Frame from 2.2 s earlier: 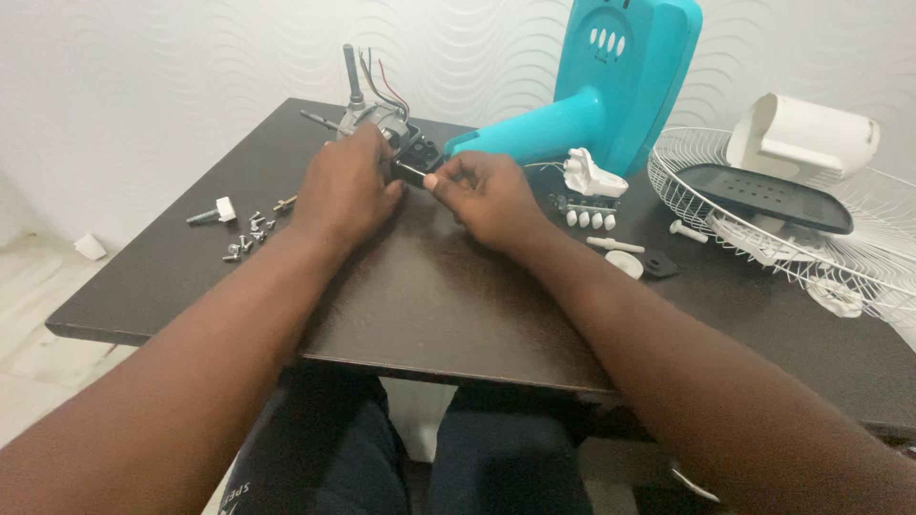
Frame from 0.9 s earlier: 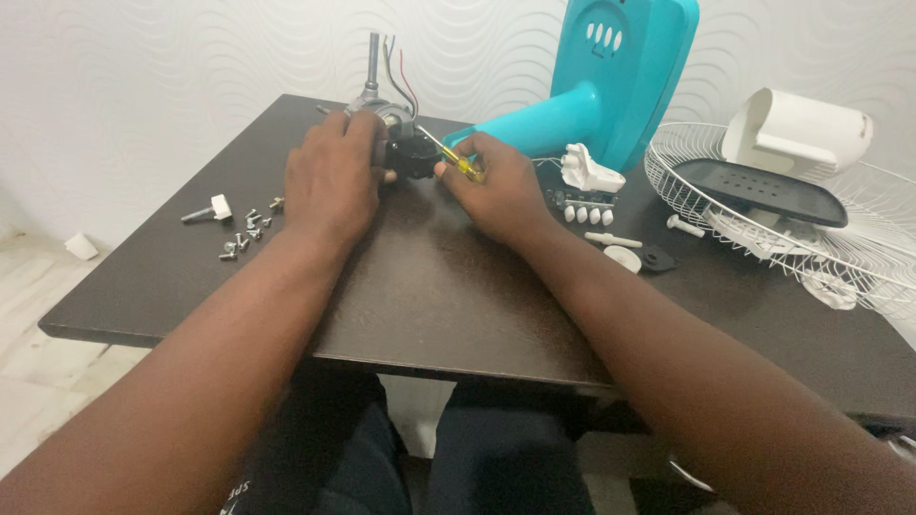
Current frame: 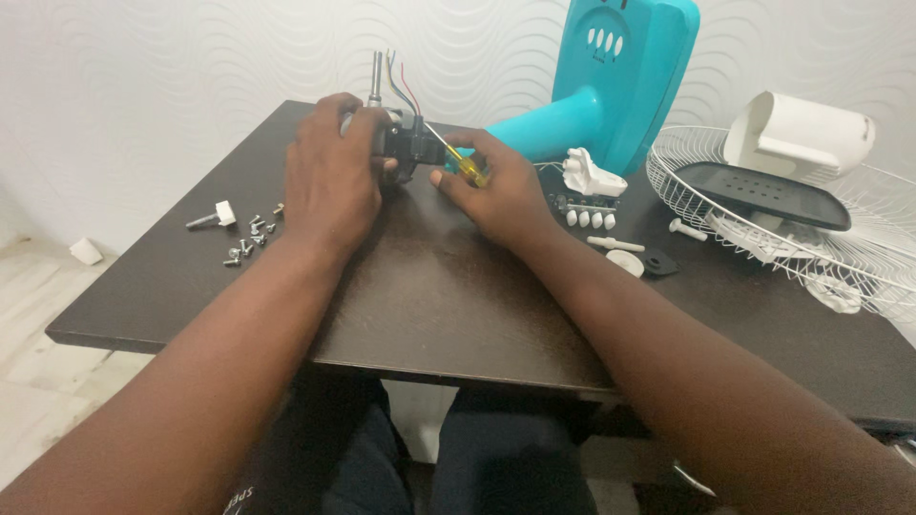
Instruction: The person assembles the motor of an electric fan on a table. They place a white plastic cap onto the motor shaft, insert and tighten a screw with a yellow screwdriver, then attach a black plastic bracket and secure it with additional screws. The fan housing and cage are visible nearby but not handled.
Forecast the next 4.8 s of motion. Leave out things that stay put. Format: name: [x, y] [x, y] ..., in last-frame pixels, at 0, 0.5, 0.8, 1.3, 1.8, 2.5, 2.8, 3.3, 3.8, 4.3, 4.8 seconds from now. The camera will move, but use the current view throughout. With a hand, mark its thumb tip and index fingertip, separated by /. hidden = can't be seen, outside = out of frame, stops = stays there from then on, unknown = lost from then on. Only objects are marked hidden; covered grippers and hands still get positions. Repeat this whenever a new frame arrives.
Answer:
yellow screwdriver: [459, 159] [456, 165] [456, 166] [456, 181] [475, 207] [507, 248] stops
round white plastic cap: [625, 262] [625, 262] [625, 262] [625, 262] [625, 262] [612, 253] [575, 252] [484, 195] [419, 132] [409, 141] [412, 139]
left hand: [391, 159]/[387, 118] [390, 178]/[378, 136] [384, 184]/[371, 145] [397, 189]/[375, 135] [395, 190]/[381, 131] [399, 197]/[384, 130] [395, 200]/[378, 133] [397, 187]/[380, 133] [390, 182]/[379, 133] [384, 179]/[376, 136] [393, 160]/[376, 135]
right hand: [434, 179]/[447, 141] [440, 180]/[447, 142] [447, 178]/[458, 166] [441, 196]/[468, 193] [466, 223]/[482, 212] [591, 250]/[608, 244] [569, 252]/[578, 236] [480, 196]/[488, 188] [418, 139]/[421, 120] [407, 165]/[404, 134] [443, 156]/[440, 120]

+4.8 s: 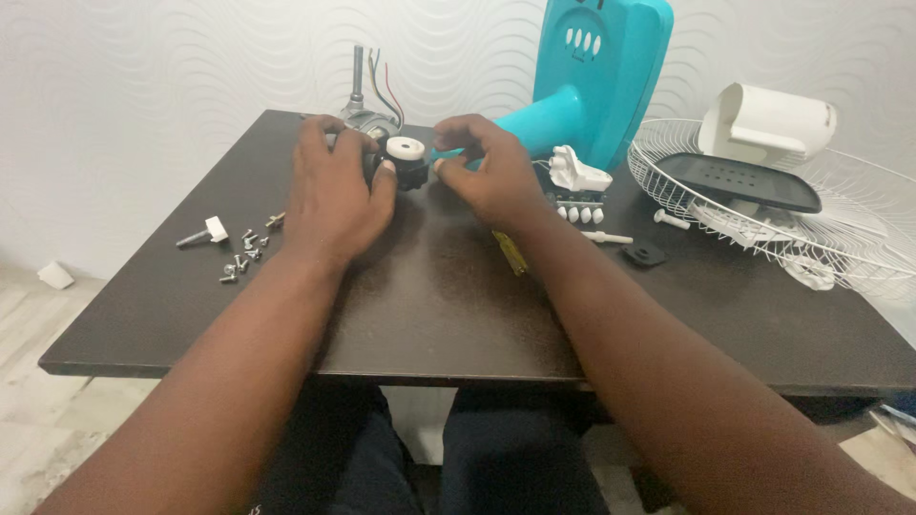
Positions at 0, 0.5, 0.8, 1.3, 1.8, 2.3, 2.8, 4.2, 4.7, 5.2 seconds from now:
grey fan motor with black gearbox: [376, 134] [374, 134] [372, 134] [371, 132] [370, 140] [369, 152] stops
small metal screw: hidden hidden hidden hidden hidden hidden hidden hidden [234, 262] [257, 235]
left hand: [387, 169]/[369, 146] [393, 162]/[366, 152] [395, 165]/[364, 154] [396, 167]/[367, 152] [389, 193]/[359, 145] [320, 246]/[295, 214] [279, 267]/[252, 232] [248, 264]/[224, 276] [244, 274]/[230, 275] [252, 247]/[243, 253]
right hand: [437, 163]/[432, 128] [428, 166]/[432, 121] [426, 163]/[434, 126] [417, 174]/[423, 122] [413, 189]/[412, 143] stops

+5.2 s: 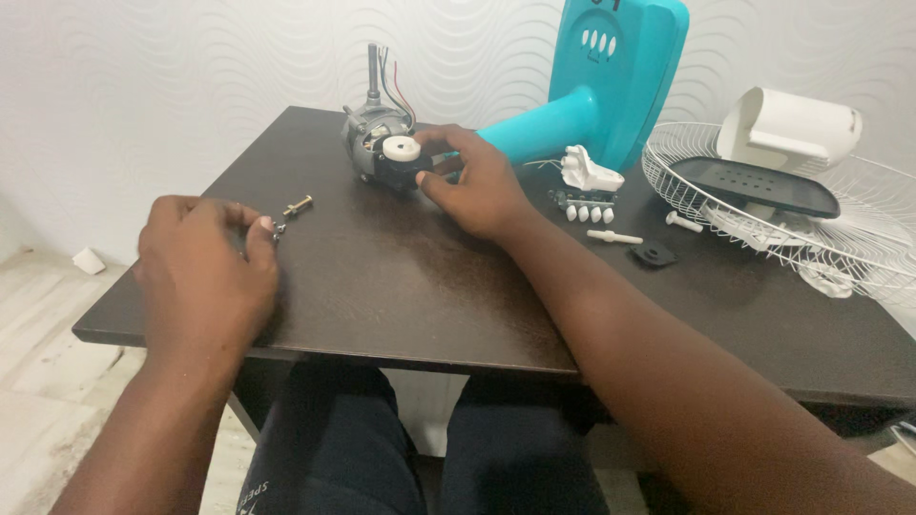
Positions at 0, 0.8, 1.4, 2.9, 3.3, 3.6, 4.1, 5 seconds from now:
grey fan motor with black gearbox: [379, 145] [400, 154] [405, 161] [393, 122] stops
small metal screw: [268, 220] [406, 128] [412, 134] [406, 132] [406, 133] [406, 134] [402, 131] [391, 129]
left hand: [263, 231]/[254, 237] [395, 123]/[386, 123] [403, 129]/[396, 128] [399, 127]/[388, 131] [397, 127]/[388, 127] [400, 126]/[385, 125] [397, 124]/[387, 128] [390, 127]/[378, 126]
right hand: [423, 180]/[421, 138] [425, 179]/[422, 137] [423, 178]/[420, 135] [414, 177]/[417, 129] [412, 176]/[404, 126] [413, 172]/[416, 130] stops

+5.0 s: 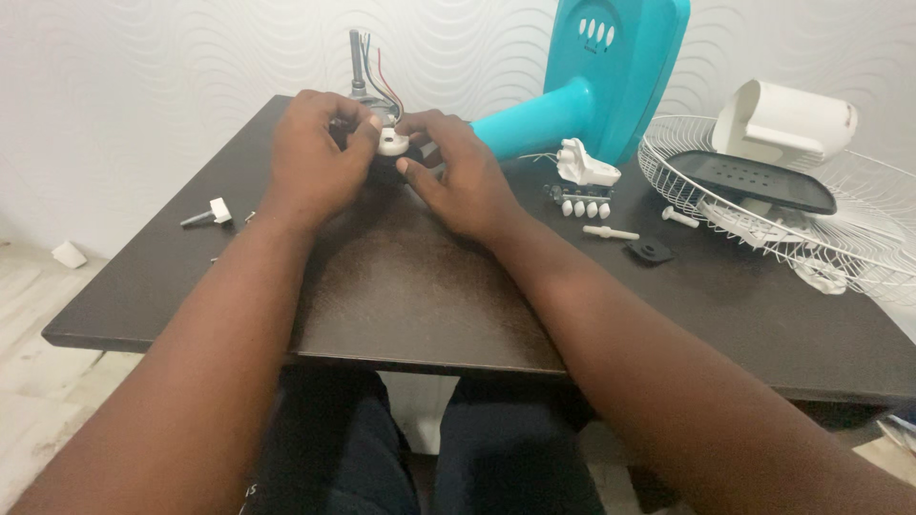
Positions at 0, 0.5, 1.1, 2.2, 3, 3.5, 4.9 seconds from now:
grey fan motor with black gearbox: [381, 117] [388, 158] [382, 113] [389, 159] [388, 161] [386, 120] [384, 120]
left hand: [377, 120]/[365, 118] [383, 125]/[381, 113] [388, 133]/[383, 119] [385, 125]/[387, 111] [383, 131]/[386, 107] [380, 121]/[375, 99] [373, 128]/[371, 111]
right hand: [400, 166]/[403, 126] [399, 170]/[399, 122] [400, 166]/[401, 123] [400, 168]/[400, 125] [400, 170]/[400, 129] [396, 163]/[402, 117] [385, 154]/[396, 125]

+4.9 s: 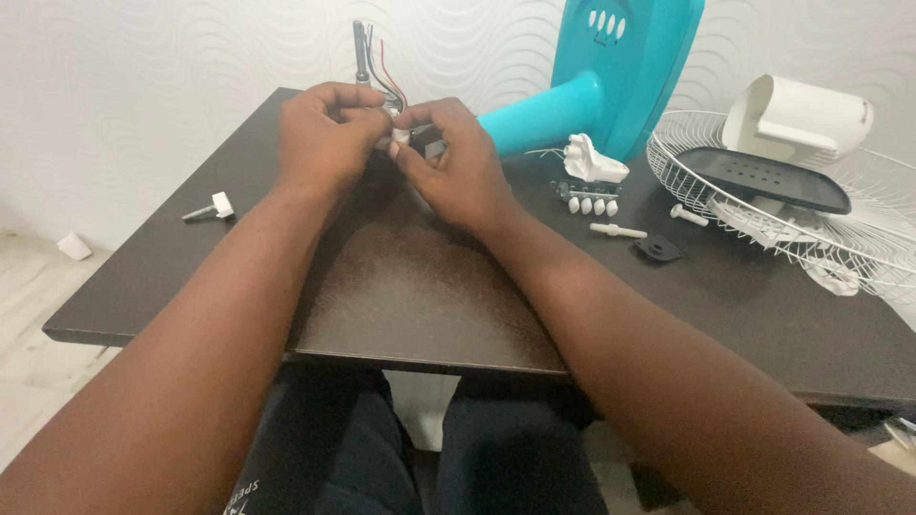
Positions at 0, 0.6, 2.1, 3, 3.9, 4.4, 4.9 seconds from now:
left hand: [379, 119]/[376, 102] [380, 119]/[378, 99] [378, 115]/[373, 100] [376, 118]/[371, 115] [385, 130]/[388, 126] stops

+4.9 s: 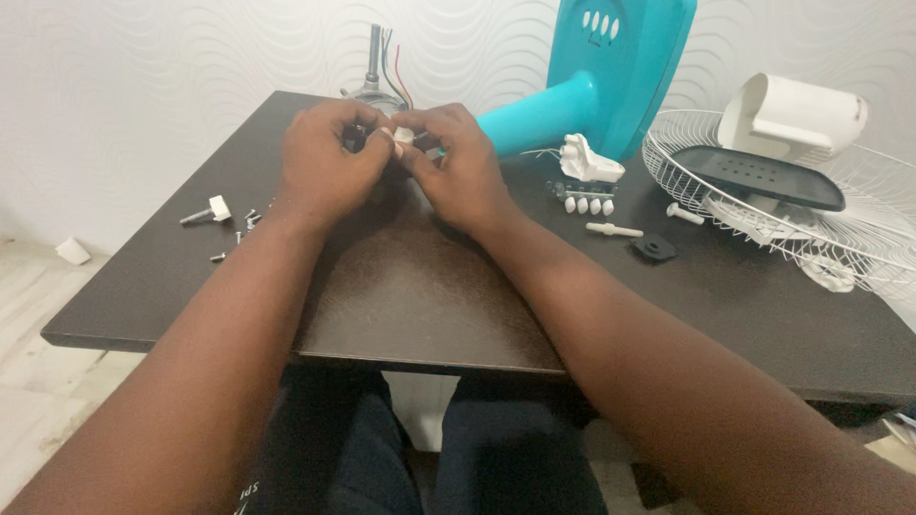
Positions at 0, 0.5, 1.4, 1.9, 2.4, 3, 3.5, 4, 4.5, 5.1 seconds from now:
right hand: [397, 147]/[394, 115] [398, 149]/[394, 117] [404, 157]/[398, 117] [400, 162]/[395, 125] [399, 161]/[391, 125] [397, 159]/[400, 117] [397, 159]/[402, 122] stops

